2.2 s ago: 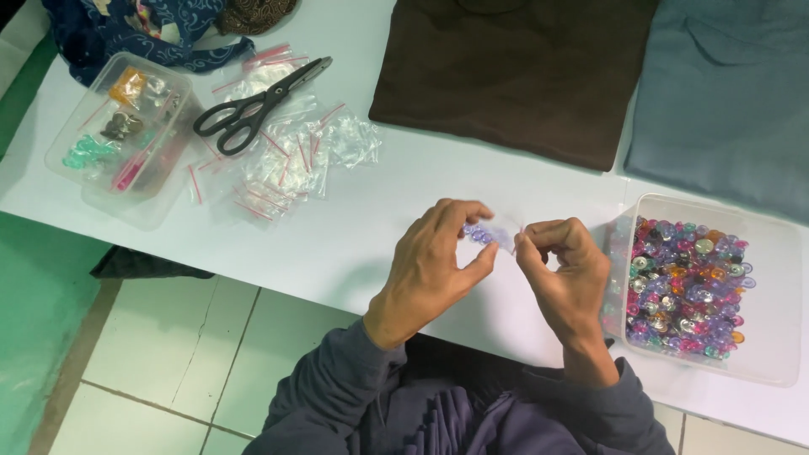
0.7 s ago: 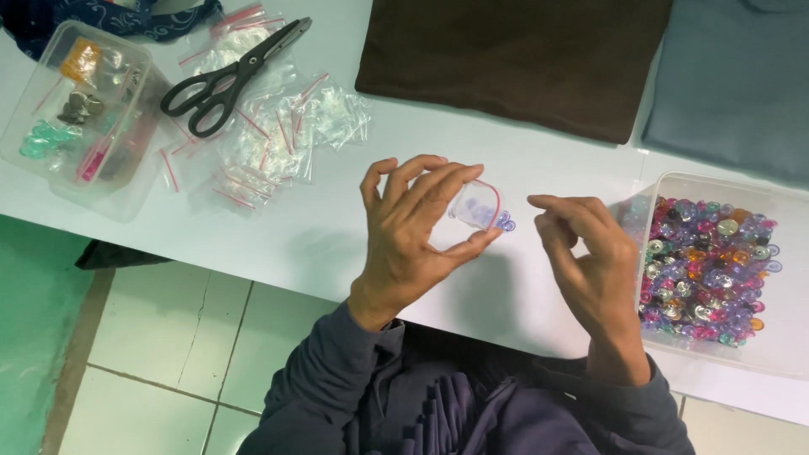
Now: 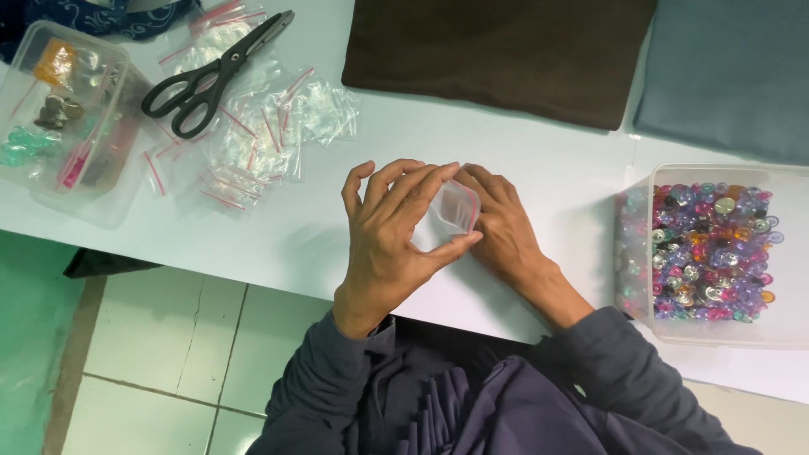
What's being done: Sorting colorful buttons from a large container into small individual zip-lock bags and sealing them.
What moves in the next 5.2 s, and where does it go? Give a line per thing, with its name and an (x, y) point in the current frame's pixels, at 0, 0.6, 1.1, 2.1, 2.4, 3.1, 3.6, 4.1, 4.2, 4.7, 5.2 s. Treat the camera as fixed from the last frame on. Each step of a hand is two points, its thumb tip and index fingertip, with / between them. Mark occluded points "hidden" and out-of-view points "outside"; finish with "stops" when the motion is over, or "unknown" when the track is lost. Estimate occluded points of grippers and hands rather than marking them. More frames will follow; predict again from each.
small clear zip-lock bag with red seal: (455, 209) (513, 221) (523, 220) (534, 235) (535, 228) (514, 232) (526, 219) (520, 229) (517, 226) (526, 216) (513, 224)
large clear tub of colorful buttons: (718, 254) (718, 254) (741, 247) (732, 242) stops
left hand: (482, 226)/(453, 169) (537, 242)/(524, 182) (542, 246)/(538, 186) (547, 262)/(554, 199) (550, 252)/(550, 191) (525, 253)/(524, 203) (545, 242)/(541, 182) (530, 251)/(530, 200) (528, 249)/(527, 197) (542, 235)/(537, 181) (519, 242)/(521, 197)
right hand: (457, 211)/(444, 189) (540, 204)/(539, 174) (612, 160)/(670, 131) (568, 233)/(574, 224) (579, 225)/(584, 211) (541, 222)/(546, 216) (563, 220)/(566, 209) (551, 220)/(553, 214) (548, 223)/(552, 215) (547, 221)/(545, 200) (532, 225)/(537, 209)

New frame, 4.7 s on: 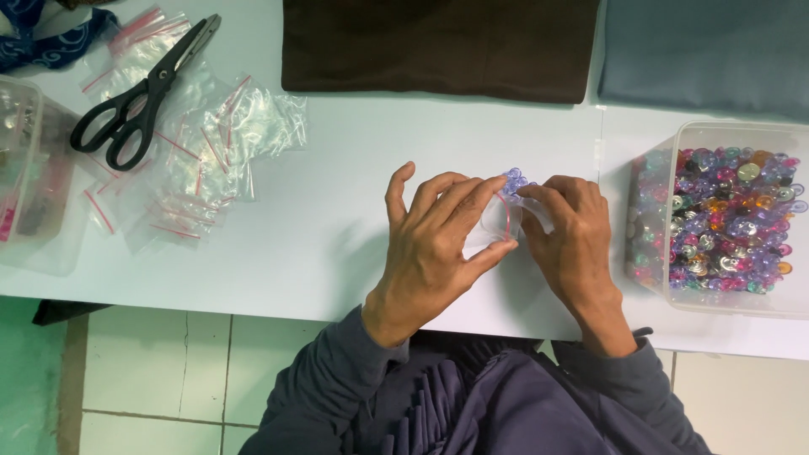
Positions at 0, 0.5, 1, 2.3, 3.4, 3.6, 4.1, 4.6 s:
small clear zip-lock bag with red seal: (494, 219) (490, 223) (499, 216) (481, 222) (477, 215) (478, 214) (490, 212) (480, 210)
bunch of translucent purple buttons: (514, 183) (514, 183) (514, 183) (514, 183) (514, 183) (514, 183) (459, 229) (453, 224)
left hand: (516, 236)/(501, 180) (499, 241)/(494, 192) (523, 237)/(508, 181) (499, 246)/(492, 192) (498, 238)/(490, 183) (498, 236)/(491, 179) (518, 236)/(501, 173) (511, 231)/(494, 171)
right hand: (530, 211)/(524, 189) (510, 221)/(513, 203) (531, 199)/(539, 177) (525, 192)/(529, 182) (519, 205)/(520, 194) (513, 204)/(513, 189) (524, 189)/(523, 179) (520, 185)/(521, 173)

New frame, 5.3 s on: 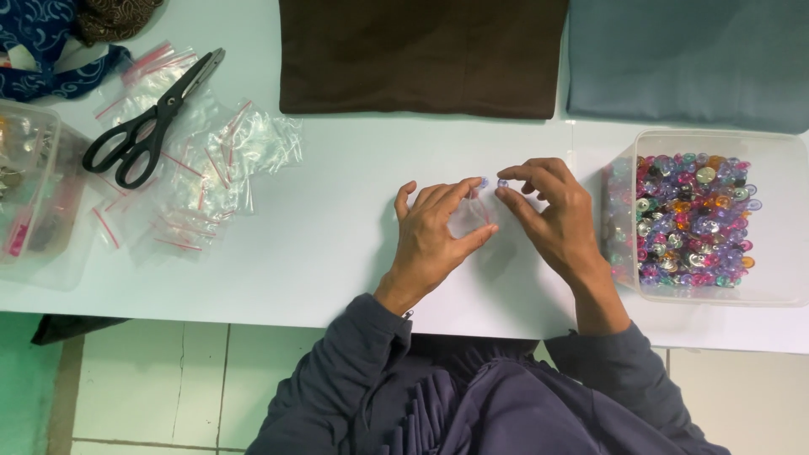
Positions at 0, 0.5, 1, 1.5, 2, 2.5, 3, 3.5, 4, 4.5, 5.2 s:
small clear zip-lock bag with red seal: (474, 212) (465, 208) (469, 214) (477, 193) (519, 216) (534, 210) (534, 211) (525, 212) (526, 213) (521, 205) (514, 206)
bunch of translucent purple buttons: (447, 221) (448, 215) (454, 214) (460, 213) (506, 232) (512, 232) (507, 234) (502, 232) (506, 231) (505, 234) (505, 240)
left hand: (496, 230)/(478, 180) (502, 227)/(471, 163) (497, 232)/(478, 181) (511, 205)/(478, 156) (514, 232)/(485, 163) (515, 242)/(511, 228) (509, 246)/(506, 235) (507, 234)/(507, 221) (499, 219)/(497, 220) (495, 222)/(489, 224) (501, 231)/(495, 231)
right hand: (499, 189)/(503, 175) (491, 191)/(490, 174) (501, 187)/(504, 177) (504, 213)/(513, 185) (526, 222)/(524, 226) (514, 241)/(520, 231) (528, 231)/(530, 226) (519, 235)/(523, 232) (523, 233)/(531, 227) (530, 228)/(532, 229) (516, 233)/(516, 232)

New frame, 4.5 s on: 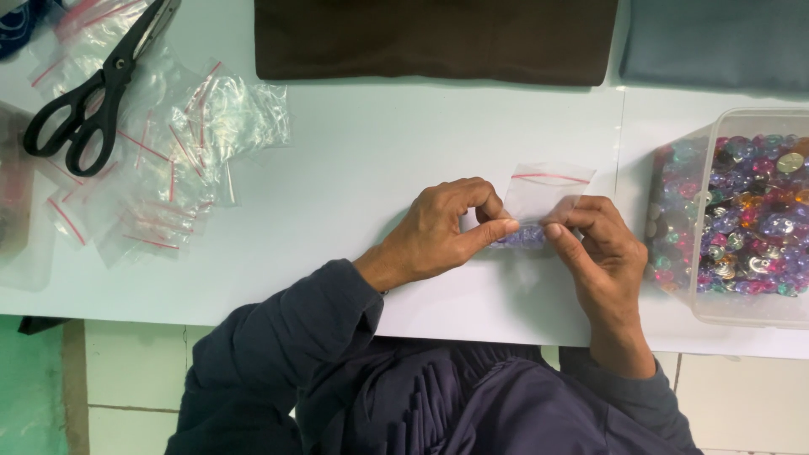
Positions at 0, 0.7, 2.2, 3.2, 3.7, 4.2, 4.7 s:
small clear zip-lock bag with red seal: (542, 202) (533, 204) (528, 204) (547, 213) (534, 222) (536, 208) (537, 211)
bunch of translucent purple buttons: (521, 236) (520, 243) (518, 233) (522, 232) (502, 230) (499, 233) (524, 242)
left hand: (510, 227)/(502, 228) (517, 238)/(509, 236) (519, 234)/(510, 228) (510, 227)/(507, 221) (515, 238)/(509, 227) stops
right hand: (550, 227)/(552, 227) (534, 233)/(532, 231) (541, 223)/(535, 220) (542, 221)/(552, 228) (536, 230)/(543, 228) (531, 236)/(538, 235) (542, 236)/(554, 231)

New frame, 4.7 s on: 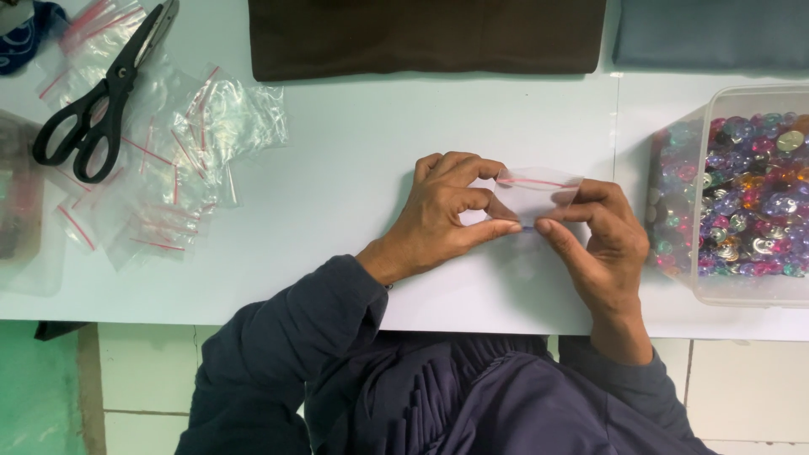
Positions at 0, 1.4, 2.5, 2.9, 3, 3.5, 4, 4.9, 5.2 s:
small clear zip-lock bag with red seal: (533, 197) (542, 232) (543, 201) (546, 197) (543, 196) (545, 208) (538, 210) (542, 219) (540, 222)
bunch of translucent purple buttons: (522, 229) (498, 243) (517, 217) (521, 234) (517, 235) (512, 233) hidden hidden hidden
left hand: (515, 229)/(501, 224) (523, 254)/(507, 244) (514, 227)/(515, 172) (524, 232)/(520, 223) (523, 230)/(519, 222) (525, 239)/(516, 234) (516, 225)/(514, 214) stops
right hand: (540, 222)/(552, 217) (525, 232)/(536, 222) (539, 222)/(546, 213) (533, 223)/(540, 214) (521, 233)/(531, 215) (537, 226)/(545, 218) (543, 225)/(551, 220) (563, 222)/(570, 212) (563, 224)/(566, 218)

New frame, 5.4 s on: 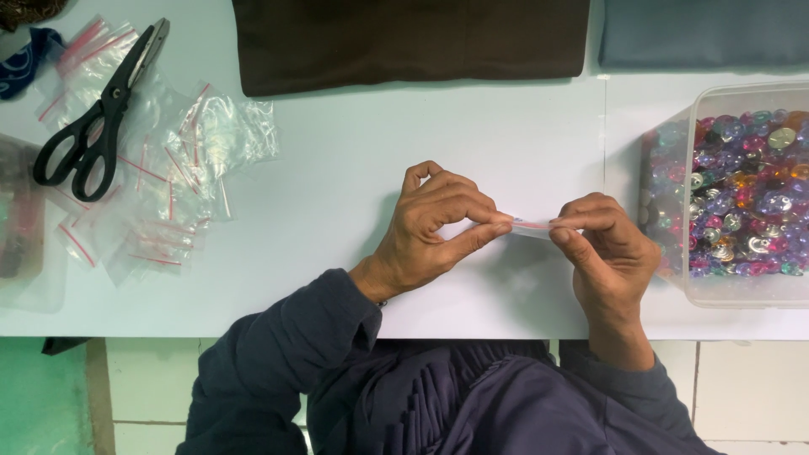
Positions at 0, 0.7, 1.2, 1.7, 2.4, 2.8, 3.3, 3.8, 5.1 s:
small clear zip-lock bag with red seal: (531, 227) (533, 229) (529, 236) (524, 234) (528, 222) (531, 229) (523, 220) (505, 228) (519, 213)
bunch of translucent purple buttons: hidden hidden (519, 224) (503, 234) (510, 230) (499, 235) (487, 242) (476, 247) hidden
left hand: (506, 230)/(506, 223) (507, 229)/(512, 224) (516, 243)/(518, 236) (511, 235)/(509, 233) (501, 213)/(486, 223) (510, 228)/(509, 223) (511, 232)/(511, 217) (502, 220)/(496, 218) (509, 224)/(500, 225)
right hand: (555, 228)/(558, 224) (560, 230)/(561, 226) (523, 245)/(533, 232) (535, 240)/(544, 236) (582, 228)/(589, 212) (503, 239)/(511, 226) (493, 238)/(493, 230) (497, 239)/(499, 245) (495, 229)/(488, 226)

